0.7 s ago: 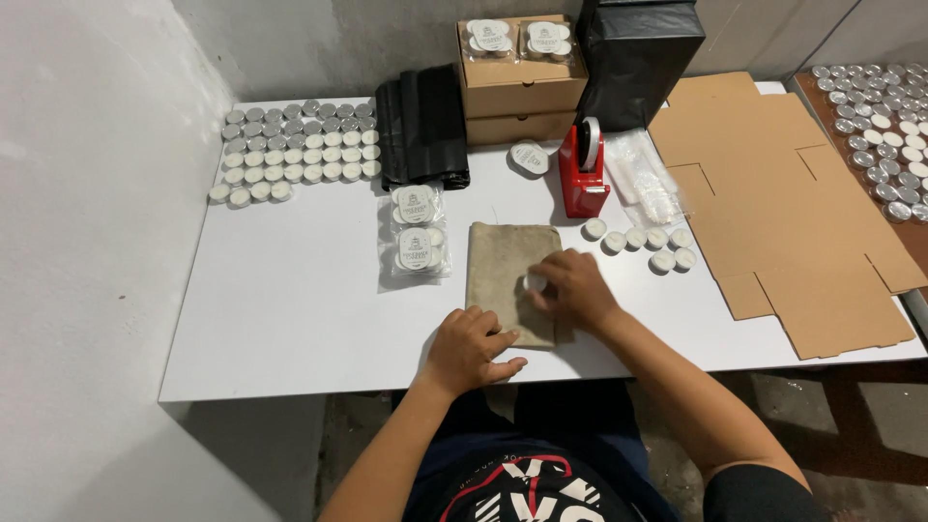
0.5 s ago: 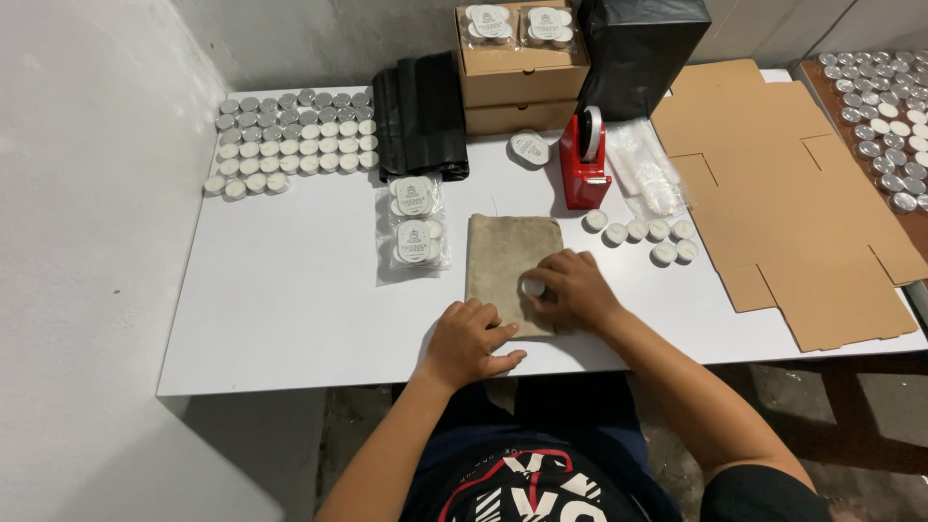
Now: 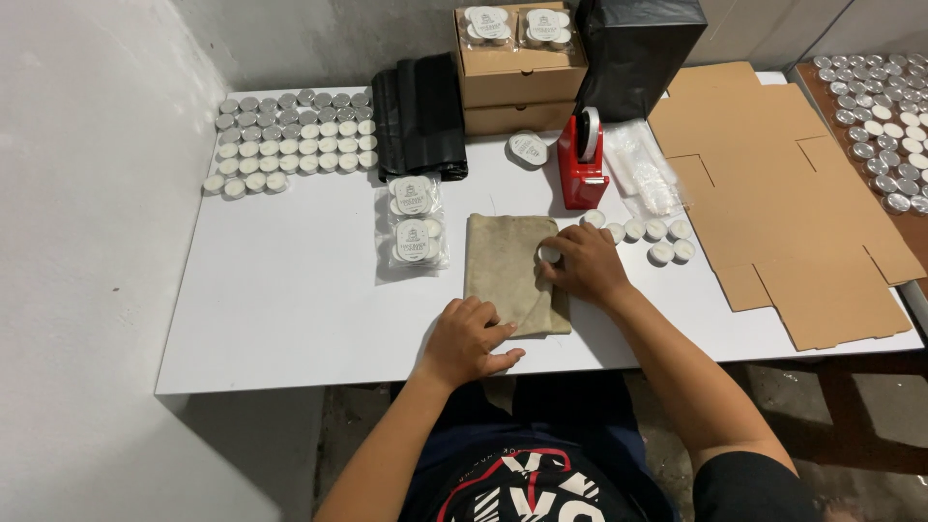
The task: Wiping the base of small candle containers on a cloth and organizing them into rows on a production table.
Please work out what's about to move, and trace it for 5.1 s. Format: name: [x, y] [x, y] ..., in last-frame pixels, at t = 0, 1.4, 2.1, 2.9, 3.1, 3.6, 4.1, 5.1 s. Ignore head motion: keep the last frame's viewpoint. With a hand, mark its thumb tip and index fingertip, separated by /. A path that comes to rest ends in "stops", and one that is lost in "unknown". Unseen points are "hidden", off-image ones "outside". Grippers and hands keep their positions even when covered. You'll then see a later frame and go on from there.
white tealight candle in metal cup: [550, 254] [498, 265] [509, 221] [490, 233] [480, 253] [504, 218] [517, 256] [516, 245]
right hand: [544, 265]/[546, 245] [499, 279]/[490, 257] [506, 231]/[505, 212] [490, 249]/[485, 225] [479, 268]/[471, 245] [503, 222]/[502, 207] [516, 269]/[518, 241] [517, 254]/[515, 237]

